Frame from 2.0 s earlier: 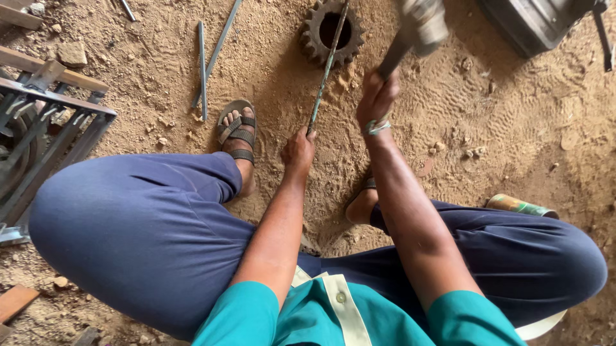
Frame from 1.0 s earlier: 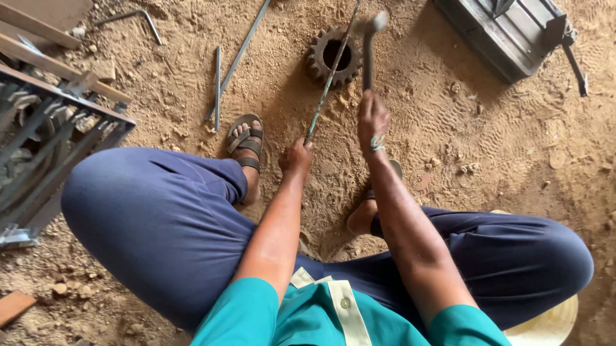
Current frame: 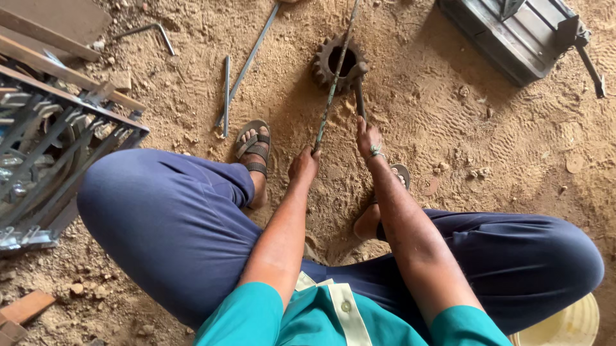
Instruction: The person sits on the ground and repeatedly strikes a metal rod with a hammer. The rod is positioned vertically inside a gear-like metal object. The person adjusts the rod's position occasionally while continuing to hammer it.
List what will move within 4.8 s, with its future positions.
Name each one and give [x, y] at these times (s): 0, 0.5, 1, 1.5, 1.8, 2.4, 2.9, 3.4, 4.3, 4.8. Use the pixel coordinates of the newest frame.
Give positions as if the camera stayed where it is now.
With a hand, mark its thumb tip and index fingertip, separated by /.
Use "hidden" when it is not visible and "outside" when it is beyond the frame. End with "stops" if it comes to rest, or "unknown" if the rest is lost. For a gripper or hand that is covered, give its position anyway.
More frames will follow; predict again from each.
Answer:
hammer with dark handle: [359, 90] [360, 92] [358, 94] [358, 94] [386, 50] [386, 76] [360, 95] [375, 54] [366, 92] [363, 94]
long metal rod with greenish patches: [338, 71] [341, 88] [334, 88] [336, 76] [336, 77] [331, 75] [337, 79] stops
left hand: [318, 152]/[314, 157] [336, 148]/[339, 158] [324, 151]/[329, 158] [325, 151]/[323, 158] [322, 153]/[321, 159] [322, 153]/[321, 161] [323, 159]/[322, 163] [316, 155]/[317, 161] [312, 156]/[311, 163] [312, 154]/[311, 164]
right hand: [362, 117]/[359, 132] [362, 118]/[358, 132] [360, 120]/[356, 132] [361, 120]/[354, 133] [379, 92]/[367, 102] [382, 106]/[372, 120] [365, 121]/[360, 134] [375, 90]/[365, 100] [365, 116]/[362, 128] [363, 116]/[361, 127]

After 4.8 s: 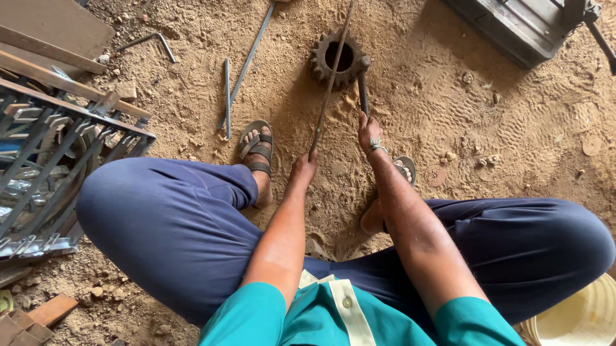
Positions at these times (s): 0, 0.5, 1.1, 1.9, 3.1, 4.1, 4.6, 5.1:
hammer with dark handle: [362, 86] [361, 87] [361, 88] [359, 89] [365, 69] [356, 92] stops
right hand: [363, 109]/[363, 120] [364, 114]/[364, 125] [363, 115]/[363, 125] [361, 115]/[362, 125] [368, 99]/[362, 111] [359, 120]/[359, 131] stops

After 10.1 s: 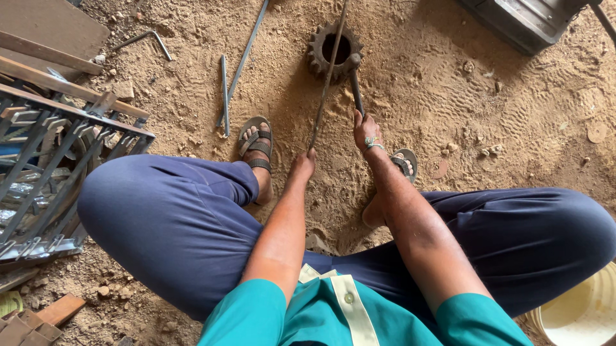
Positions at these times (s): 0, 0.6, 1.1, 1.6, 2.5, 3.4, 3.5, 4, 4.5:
hammer with dark handle: [355, 84] [357, 61] [352, 56] [370, 35] [375, 41] [356, 82] [355, 81] [351, 114] [393, 190]
long metal rod with greenish patches: [330, 70] [332, 71] [333, 73] [333, 70] [327, 69] [334, 63] [331, 67] [320, 87] [334, 89]
left hand: [312, 148]/[313, 160] [310, 152]/[308, 172] [308, 154]/[302, 165] [305, 151]/[306, 166] [302, 149]/[308, 169] [304, 151]/[307, 169] [305, 149]/[308, 168] [308, 159]/[308, 173] [326, 155]/[326, 173]
right hand: [358, 112]/[359, 123] [364, 93]/[359, 109] [364, 83]/[360, 84] [373, 74]/[366, 86] [377, 78]/[368, 91] [358, 109]/[361, 115] [354, 112]/[365, 106] [363, 129]/[354, 125] [420, 185]/[405, 185]

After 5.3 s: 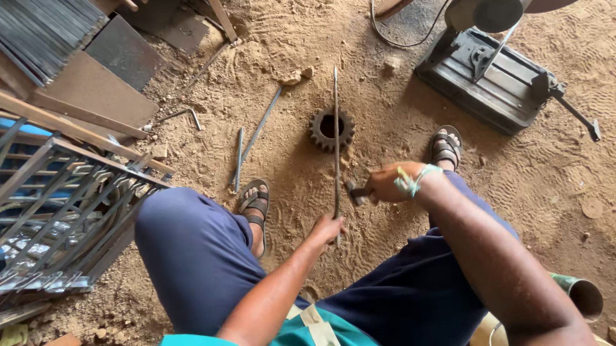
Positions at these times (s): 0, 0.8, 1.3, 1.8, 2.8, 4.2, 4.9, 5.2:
hammer with dark handle: [364, 191] [356, 192] [354, 200] [353, 191] [354, 196] stops
long metal rod with greenish patches: [337, 156] [337, 138] [338, 135] stops
left hand: [342, 218]/[342, 219] [337, 221]/[332, 225] [335, 219]/[331, 222] [335, 218]/[330, 220] [335, 216]/[330, 217] [335, 221]/[318, 215] [333, 221]/[320, 215] [332, 219]/[325, 220]
right hand: [374, 197]/[374, 197] [371, 208]/[370, 204] [372, 209]/[367, 208] [371, 206]/[366, 202] [373, 210]/[372, 210] [373, 207]/[354, 196] [374, 204]/[363, 198] [376, 206]/[365, 201]

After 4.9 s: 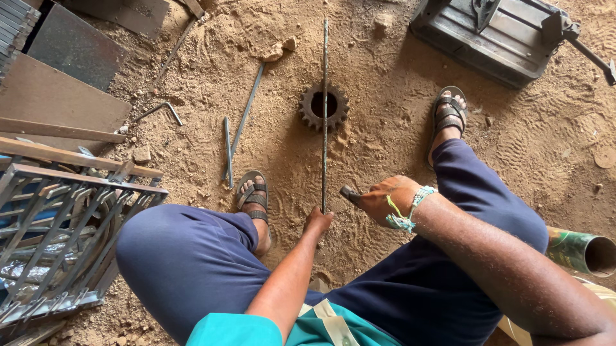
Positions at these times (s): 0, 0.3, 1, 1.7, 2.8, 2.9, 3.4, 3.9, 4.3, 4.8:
hammer with dark handle: [353, 197] [352, 198] [353, 197] [353, 197] [353, 196] [353, 196] [354, 194] [356, 196] [357, 194] [373, 185]
left hand: [332, 214]/[317, 208] [330, 212]/[323, 212] [325, 202]/[320, 199] [324, 201]/[317, 198] [324, 205]/[318, 206] [324, 206]/[317, 205] [321, 207]/[312, 194] [317, 207]/[305, 193] [321, 202]/[316, 201] [341, 192]/[342, 201]
right hand: [371, 207]/[359, 199] [375, 210]/[362, 202] [378, 209]/[368, 204] [375, 210]/[368, 204] [372, 207]/[357, 200] [373, 207]/[362, 202] [375, 207]/[366, 203] [376, 206]/[374, 206] [376, 204]/[372, 203] [405, 182]/[381, 184]

